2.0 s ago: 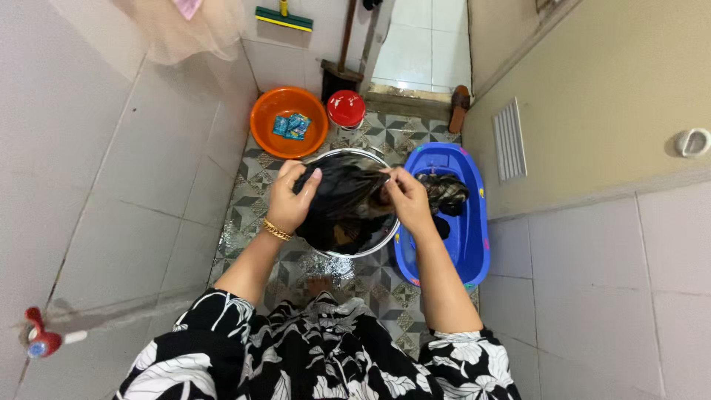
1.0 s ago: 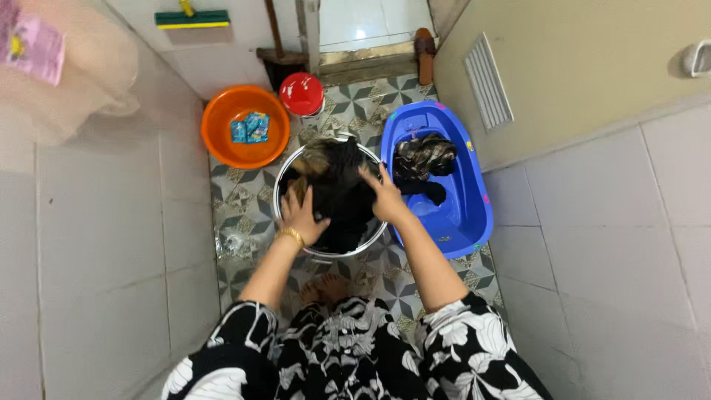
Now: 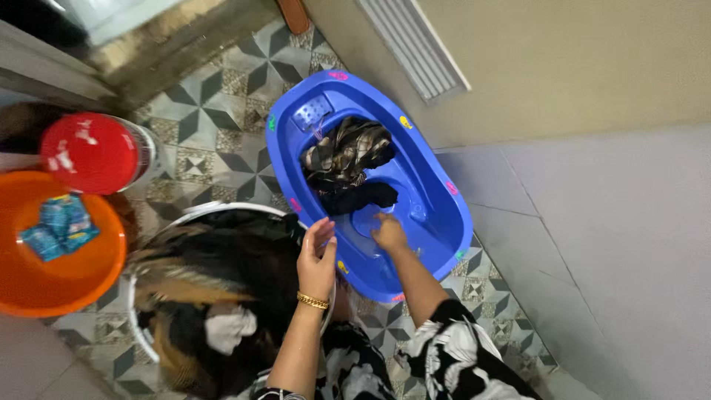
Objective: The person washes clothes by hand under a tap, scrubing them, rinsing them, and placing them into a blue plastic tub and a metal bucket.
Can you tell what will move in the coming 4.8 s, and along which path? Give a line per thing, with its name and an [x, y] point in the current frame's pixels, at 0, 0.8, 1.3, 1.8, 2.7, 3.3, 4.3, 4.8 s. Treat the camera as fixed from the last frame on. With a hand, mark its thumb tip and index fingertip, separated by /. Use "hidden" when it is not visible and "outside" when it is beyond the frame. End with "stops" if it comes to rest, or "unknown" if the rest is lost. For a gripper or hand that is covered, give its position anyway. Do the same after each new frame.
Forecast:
black garment with yellow logo: [361, 198] [384, 206] outside outside outside outside outside outside
left hand: [334, 240]/[326, 221] [341, 238]/[338, 226] outside outside outside outside outside outside
right hand: [373, 232]/[375, 217] [397, 217]/[406, 211] outside outside outside outside outside outside

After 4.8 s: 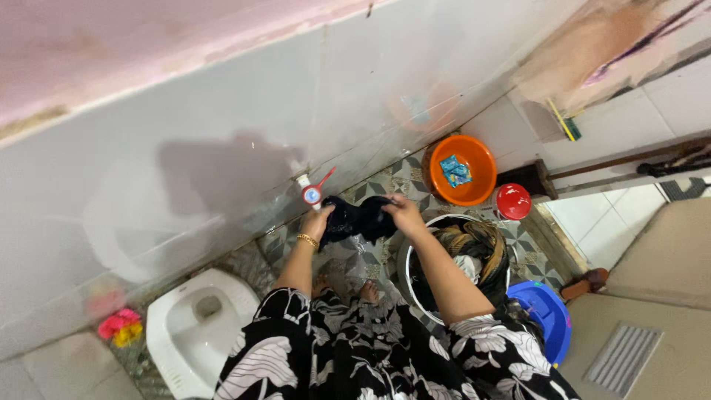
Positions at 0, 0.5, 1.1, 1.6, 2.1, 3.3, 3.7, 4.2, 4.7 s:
black garment with yellow logo: [358, 219] [315, 233] [302, 232] [329, 231] [339, 236] [349, 220] [347, 246] [336, 253] [330, 253]
left hand: [333, 206]/[327, 208] [316, 221]/[325, 218] [307, 227]/[321, 220] [319, 208]/[331, 209] [325, 217]/[335, 214] [337, 213]/[350, 207] [341, 239]/[359, 240] [339, 249]/[349, 253] [331, 252]/[336, 259]
right hand: [384, 208]/[381, 199] [314, 241]/[318, 227] [318, 209]/[321, 204] [323, 221]/[332, 232] [347, 196]/[333, 211] [389, 208]/[383, 212] [352, 206]/[339, 201] [360, 192]/[344, 194] [331, 199]/[316, 208]

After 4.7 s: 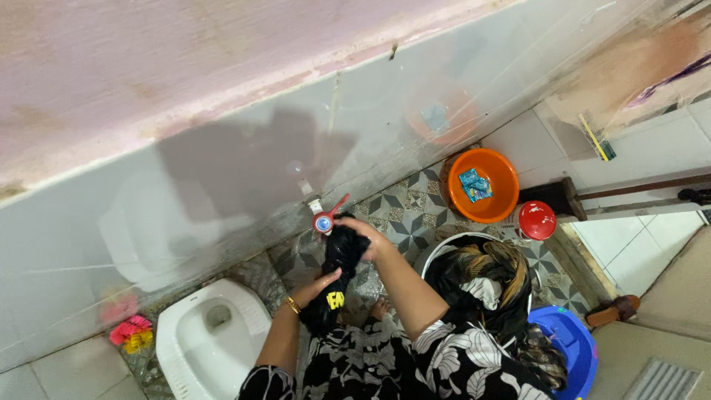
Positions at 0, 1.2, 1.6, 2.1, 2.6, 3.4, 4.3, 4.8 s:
black garment with yellow logo: [337, 272] [362, 240] [301, 277] [328, 257] [320, 253] [363, 232] [440, 203] [432, 201]
left hand: [338, 271]/[344, 275] [313, 223]/[324, 220] [290, 274]/[310, 274] [315, 242]/[331, 242] [297, 244]/[308, 235] [349, 214]/[370, 216] [431, 191]/[444, 181] [410, 164]/[412, 166]
right hand: [335, 218]/[320, 226] [402, 235]/[387, 227] [306, 246]/[316, 229] [339, 261]/[341, 250] [343, 247]/[346, 240] [386, 245]/[391, 235] [513, 176]/[512, 179] [518, 235]/[498, 242]

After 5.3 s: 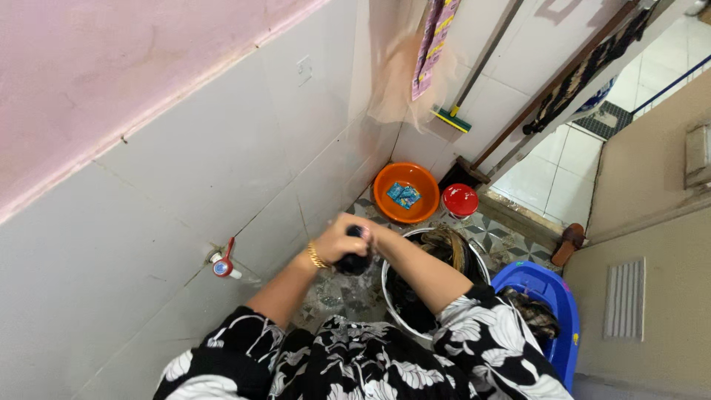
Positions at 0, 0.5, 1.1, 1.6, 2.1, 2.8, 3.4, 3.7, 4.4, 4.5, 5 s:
black garment with yellow logo: [353, 254] [364, 272] [397, 273] [472, 290] [524, 297] [522, 289] [454, 260] stops
maroon patterned garment: hidden hidden hidden hidden hidden hidden [539, 349] [539, 349] [510, 363] [512, 365] [586, 390]
left hand: [364, 249]/[359, 244] [355, 242]/[352, 243] [397, 243]/[392, 250] [448, 296]/[441, 279] [546, 291]/[544, 280] [535, 293]/[542, 275] [541, 318]/[542, 315] [529, 340]/[533, 337] [509, 366]/[518, 352] [510, 368]/[518, 353] [510, 354]/[508, 350]
right hand: [341, 225]/[335, 226] [381, 254]/[377, 266] [409, 289]/[415, 271] [504, 286]/[508, 282] [531, 318]/[538, 303] [540, 314]/[546, 290] [555, 393]/[553, 389] [526, 385]/[526, 384] [509, 375]/[520, 383] [507, 377]/[515, 384] outside

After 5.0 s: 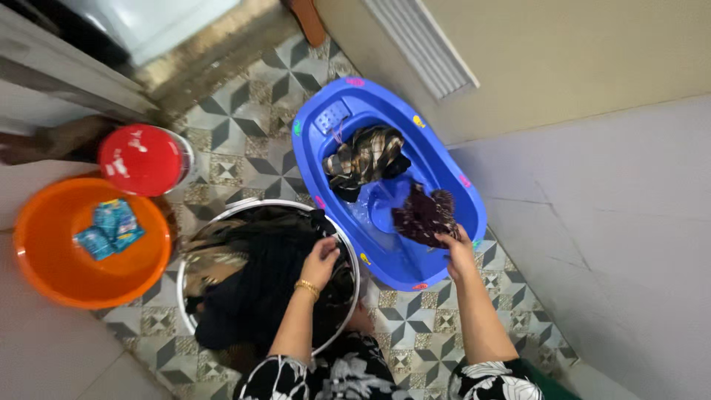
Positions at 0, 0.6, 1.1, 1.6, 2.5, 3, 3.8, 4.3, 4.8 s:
maroon patterned garment: [424, 216] outside outside outside outside outside outside outside outside
left hand: [338, 251]/[334, 241] outside outside outside outside outside outside outside outside
right hand: [437, 237]/[444, 222] outside outside outside outside outside outside outside outside

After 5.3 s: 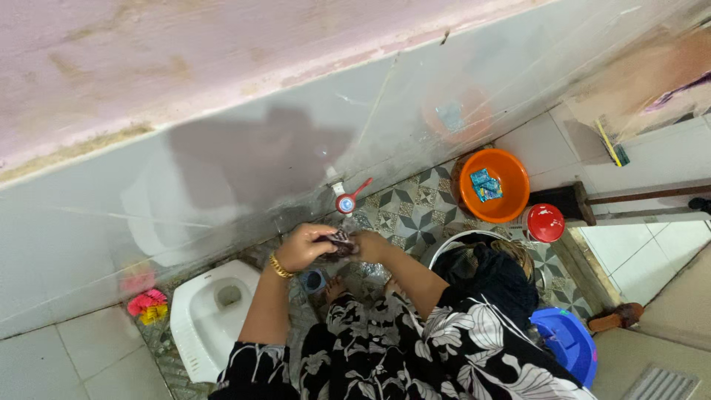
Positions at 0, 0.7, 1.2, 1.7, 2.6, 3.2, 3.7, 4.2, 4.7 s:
maroon patterned garment: [339, 243] [335, 229] [324, 228] [333, 238] [349, 252] [347, 242] [337, 241] [347, 228] [358, 225]
left hand: [334, 250]/[343, 245] [305, 227]/[298, 223] [316, 224]/[333, 220] [311, 220]/[333, 220] [315, 227]/[337, 241] [337, 211]/[357, 214] [311, 228]/[324, 237] [340, 203]/[348, 209] [317, 226]/[340, 231]
right hand: [350, 262]/[349, 245] [369, 218]/[355, 213] [335, 220]/[339, 217] [340, 228]/[344, 239] [333, 209]/[335, 208] [358, 213]/[351, 228] [330, 231]/[332, 219] [377, 220]/[373, 224] [334, 222]/[342, 221]

